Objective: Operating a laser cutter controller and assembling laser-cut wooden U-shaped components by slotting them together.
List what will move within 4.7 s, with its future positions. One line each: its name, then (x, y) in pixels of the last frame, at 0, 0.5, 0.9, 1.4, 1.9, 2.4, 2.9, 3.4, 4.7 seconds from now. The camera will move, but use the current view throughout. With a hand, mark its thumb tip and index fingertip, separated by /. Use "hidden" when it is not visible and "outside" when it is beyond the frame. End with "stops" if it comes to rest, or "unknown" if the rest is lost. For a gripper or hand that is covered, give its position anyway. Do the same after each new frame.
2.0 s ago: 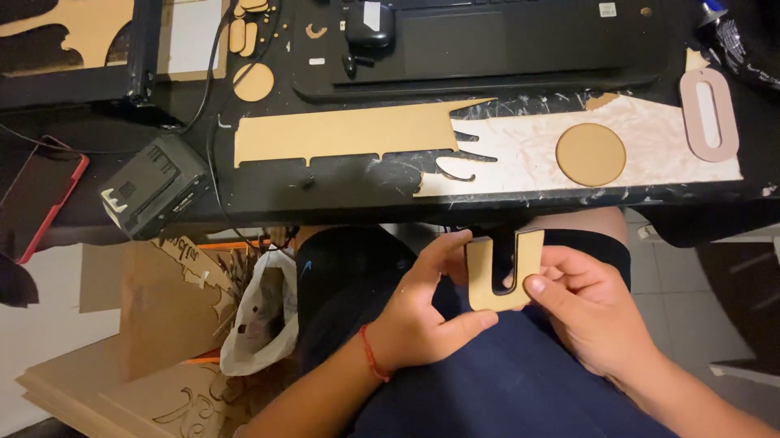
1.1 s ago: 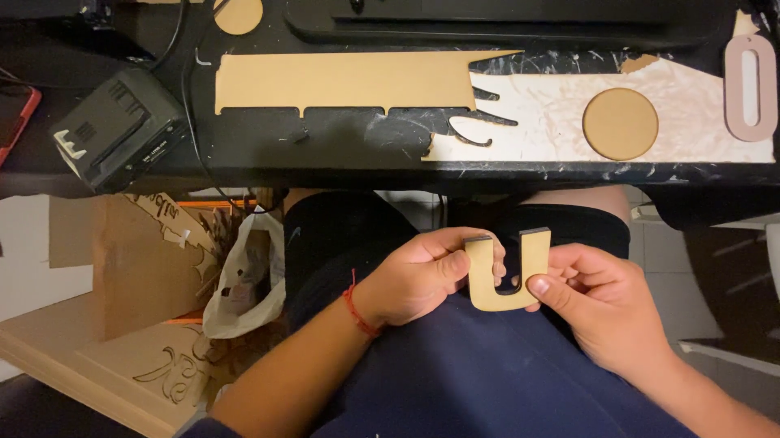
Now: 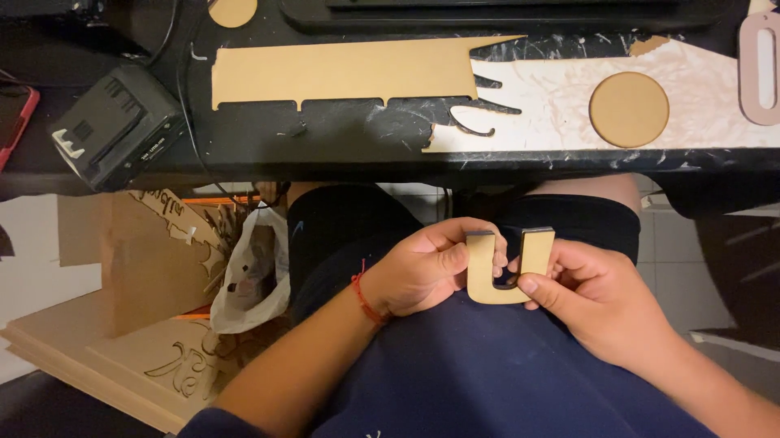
stacked wooden U-shaped pieces: (508, 270) (506, 277) (501, 280) (501, 280) (505, 281) (501, 270) (501, 261) (514, 248) (509, 234)
left hand: (470, 251)/(496, 239) (470, 261)/(496, 264) (452, 259)/(500, 261) (454, 257)/(492, 258) (461, 253)/(498, 253) (457, 247)/(488, 237) (463, 234)/(490, 219) (481, 270)/(465, 294) (482, 251)/(472, 244)
right hand: (523, 282)/(531, 295) (523, 285)/(524, 299) (519, 286)/(521, 297) (518, 288)/(527, 306) (535, 257)/(528, 262) (519, 277)/(525, 289) (513, 277)/(518, 294) (555, 261)/(510, 264) (519, 260)/(517, 288)

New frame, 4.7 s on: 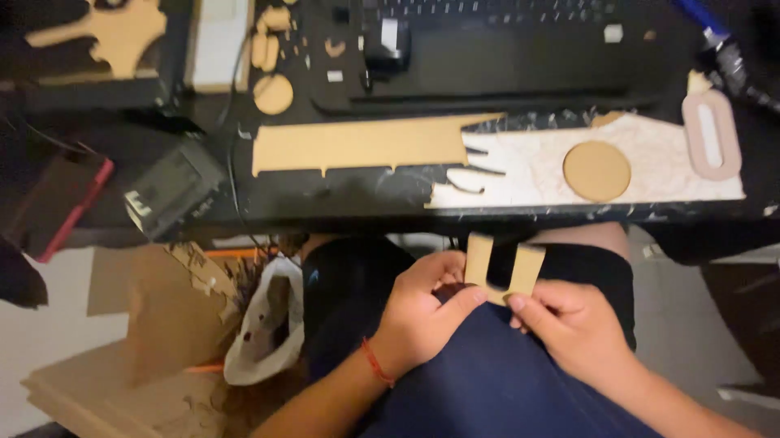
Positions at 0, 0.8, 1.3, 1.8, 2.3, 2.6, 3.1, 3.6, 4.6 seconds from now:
stacked wooden U-shaped pieces: (502, 275) (508, 291) (509, 283) (510, 287) (509, 289) (509, 289) (509, 287) (502, 279) (504, 274)
left hand: (478, 289)/(469, 283) (487, 298)/(488, 293) (485, 295)/(485, 285) (491, 303)/(475, 294) (491, 301)/(470, 301) (490, 299)/(472, 303) (482, 289)/(475, 301) (482, 286)/(479, 286) (470, 279)/(483, 288)
right hand: (513, 299)/(515, 326) (511, 303)/(523, 312) (511, 298)/(511, 289) (513, 301)/(508, 292) (514, 300)/(507, 292) (514, 301)/(510, 297) (514, 295)/(514, 306) (527, 283)/(522, 323) (520, 296)/(529, 320)

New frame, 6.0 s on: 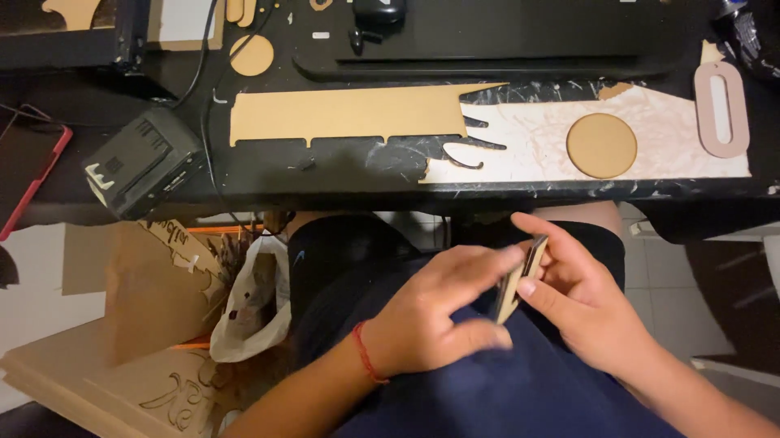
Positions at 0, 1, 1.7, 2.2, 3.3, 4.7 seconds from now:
stacked wooden U-shaped pieces: (520, 280) (527, 348) (531, 320) (535, 213) (540, 65) (539, 59)
left hand: (510, 342)/(511, 256) (518, 388)/(524, 380) (532, 348)/(539, 333) (528, 214)/(537, 167) (501, 131)/outside (465, 70)/(483, 54)
right hand: (522, 281)/(517, 219) (521, 336)/(521, 306) (536, 298)/(525, 272) (544, 182)/(534, 161) (559, 150)/outside (603, 96)/outside

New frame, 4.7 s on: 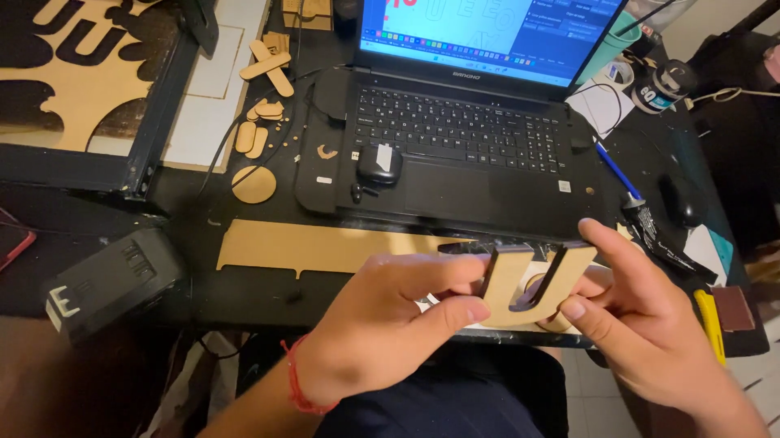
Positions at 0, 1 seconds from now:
stacked wooden U-shaped pieces: (533, 288) (527, 311)
left hand: (481, 303)/(497, 294) (466, 307)/(466, 320)
right hand: (575, 311)/(580, 224) (573, 320)/(579, 268)

